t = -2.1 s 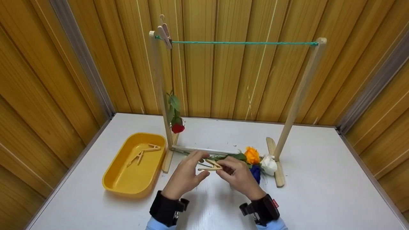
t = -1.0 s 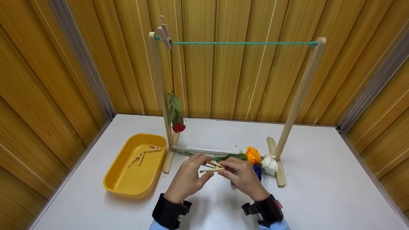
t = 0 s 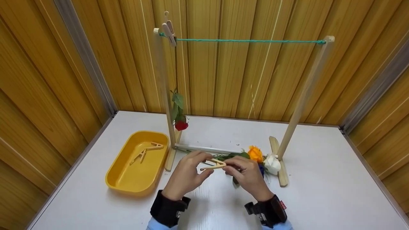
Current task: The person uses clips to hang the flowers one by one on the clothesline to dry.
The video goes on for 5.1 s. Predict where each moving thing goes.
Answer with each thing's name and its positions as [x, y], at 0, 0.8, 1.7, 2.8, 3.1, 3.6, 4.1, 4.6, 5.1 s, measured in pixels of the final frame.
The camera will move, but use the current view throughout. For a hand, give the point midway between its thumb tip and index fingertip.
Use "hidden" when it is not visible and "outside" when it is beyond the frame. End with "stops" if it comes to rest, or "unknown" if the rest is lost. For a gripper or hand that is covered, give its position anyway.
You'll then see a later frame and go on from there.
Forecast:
beige clothespin: [215, 165] [216, 165] [212, 160] [207, 160] stops
blue rose: [261, 169] [261, 169] [261, 169] [259, 169] [258, 170] [260, 177] [263, 179] [264, 182] [264, 182]
left hand: [217, 166] [218, 166] [214, 161] stops
right hand: [225, 168] [227, 170] [230, 167] [236, 174] [237, 177] [241, 182] [241, 184] [241, 189] [234, 180]

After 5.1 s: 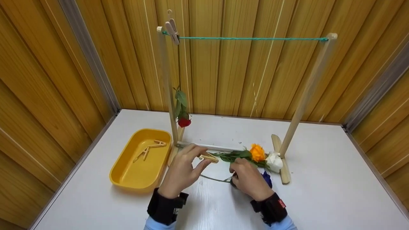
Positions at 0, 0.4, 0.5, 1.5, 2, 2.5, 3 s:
beige clothespin: [209, 158] [208, 157] [208, 157] [208, 157] [207, 157] [207, 155] [206, 143]
blue rose: [267, 179] [263, 180] [263, 180] [263, 182] [267, 185] [267, 180] [245, 187]
left hand: [214, 157] [214, 157] [214, 157] [213, 157] [213, 156] [212, 155] [212, 144]
right hand: [237, 178] [232, 183] [233, 184] [231, 183] [232, 175] [231, 166] [228, 158]

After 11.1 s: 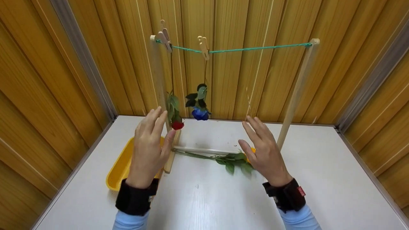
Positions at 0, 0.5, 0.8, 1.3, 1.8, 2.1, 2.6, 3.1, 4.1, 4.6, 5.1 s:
left hand: [174, 124] [192, 151] [201, 161] [205, 166] [193, 166] [185, 163] [177, 151] [164, 147] [151, 158] unknown
right hand: [245, 135] [245, 155] [242, 162] [237, 166] [217, 167] [206, 161] [194, 148] [184, 145] [174, 152] [176, 153] [186, 155]

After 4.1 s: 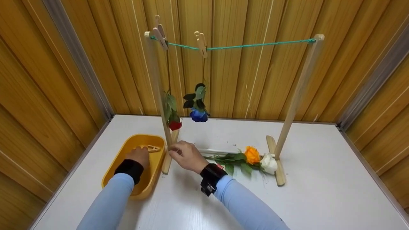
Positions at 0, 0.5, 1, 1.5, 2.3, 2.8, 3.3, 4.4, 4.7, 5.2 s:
beige clothespin: hidden hidden hidden [185, 151] [212, 165] stops
right hand: [172, 153] [174, 154] [184, 156] [193, 154] [214, 168] [218, 167] [224, 164] [222, 166] stops

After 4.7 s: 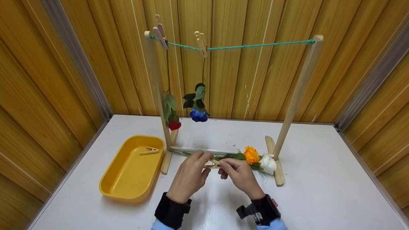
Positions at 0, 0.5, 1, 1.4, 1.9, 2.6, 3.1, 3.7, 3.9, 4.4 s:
beige clothespin: [214, 164] [213, 164] [213, 160] [209, 157] [206, 155] stops
white rose: [267, 164] [267, 164] [267, 164] [267, 164] [267, 164] [268, 164] [270, 159] [275, 167] [278, 161] [276, 152]
orange rose: [251, 155] [251, 155] [251, 155] [251, 155] [252, 154] [253, 153] [256, 149] [262, 157] hidden hidden
left hand: [214, 166] [214, 167] [212, 161] [210, 159] [206, 157] [203, 156] stops
right hand: [222, 166] [220, 166] [223, 163] [234, 159] [237, 160] [236, 161] [238, 154] [238, 151] [240, 152] [240, 146]

